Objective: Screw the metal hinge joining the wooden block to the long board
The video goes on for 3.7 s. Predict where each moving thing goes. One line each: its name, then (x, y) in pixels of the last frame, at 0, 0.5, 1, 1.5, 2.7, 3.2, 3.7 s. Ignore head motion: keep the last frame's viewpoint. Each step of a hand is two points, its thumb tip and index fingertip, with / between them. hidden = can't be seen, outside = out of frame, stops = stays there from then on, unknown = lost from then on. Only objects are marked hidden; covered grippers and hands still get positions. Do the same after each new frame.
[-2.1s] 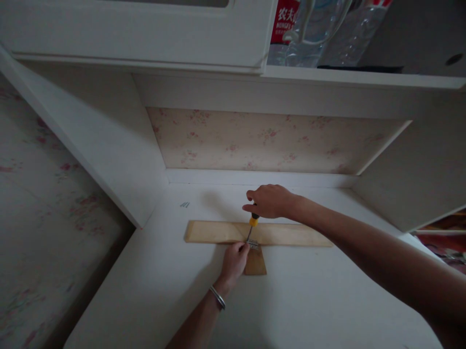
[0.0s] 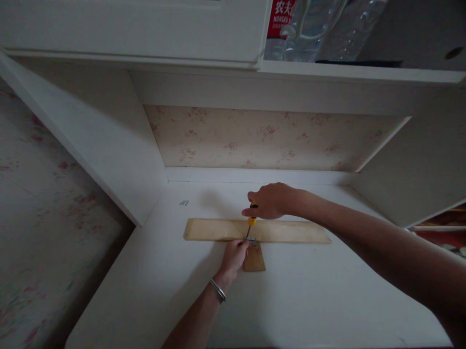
right hand: (249, 213)/(254, 203) (253, 214)/(247, 203) (248, 218)/(245, 201) (247, 211)/(249, 200) (249, 209)/(252, 202) (250, 214)/(250, 206) (250, 216)/(244, 207)

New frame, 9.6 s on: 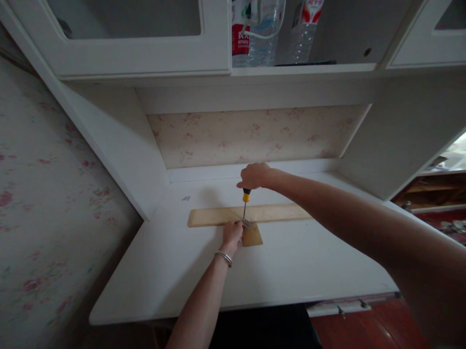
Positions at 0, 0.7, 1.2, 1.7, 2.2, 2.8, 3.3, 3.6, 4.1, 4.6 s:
yellow and black screwdriver: (246, 199) (246, 199) (246, 198) (245, 197) (263, 199) (297, 224) (294, 226) stops
right hand: (239, 188)/(246, 184) (241, 189)/(241, 180) (238, 188)/(246, 183) (248, 188)/(245, 193) (280, 197)/(271, 192) (311, 233)/(314, 228) (307, 236)/(308, 231) stops

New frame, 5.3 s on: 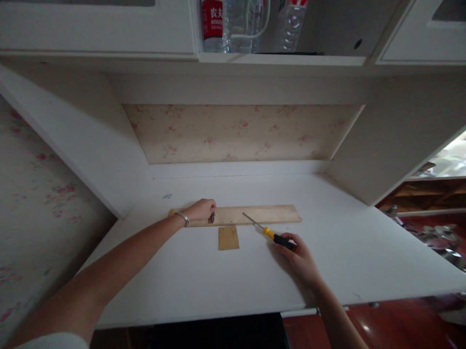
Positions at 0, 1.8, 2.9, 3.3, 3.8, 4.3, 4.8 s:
metal hinge: (212, 217) (211, 218) (211, 218) (211, 218) (212, 217) (187, 212) (164, 208)
small metal screw: hidden (183, 200) (165, 196) hidden hidden hidden hidden
left hand: (212, 209)/(214, 211) (182, 200)/(182, 201) (162, 196)/(163, 198) (199, 214)/(192, 217) (216, 224)/(212, 220) (170, 199)/(167, 200) (159, 212)/(159, 212)

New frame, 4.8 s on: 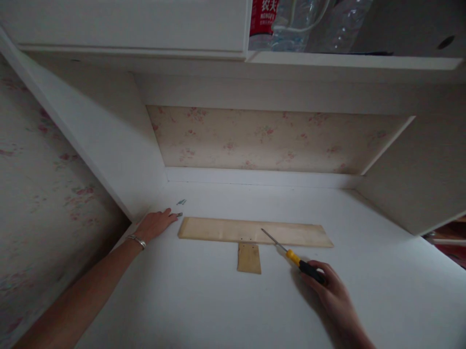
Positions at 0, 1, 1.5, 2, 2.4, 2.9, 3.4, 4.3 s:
yellow and black screwdriver: (293, 257) (296, 252) (294, 251) (293, 250) (293, 251) (277, 236) (210, 207) (208, 212)
long wooden board: (254, 233) (248, 210) (216, 186) (214, 187) stops
small wooden block: (249, 258) (249, 258) (249, 258) (249, 258) (249, 258) (249, 258) (248, 265) (197, 203)
left hand: (174, 220)/(174, 220) (215, 214)/(219, 199) (190, 194)/(194, 183) (185, 189)/(188, 185) (185, 188)/(186, 184) (221, 240)/(223, 227) (250, 279)/(253, 247) (195, 210)/(195, 199)
right hand: (305, 273)/(307, 264) (306, 270)/(308, 264) (306, 267)/(308, 261) (304, 265)/(307, 260) (304, 266)/(306, 260) (280, 247)/(278, 248) (211, 214)/(216, 215) (205, 215)/(214, 219)

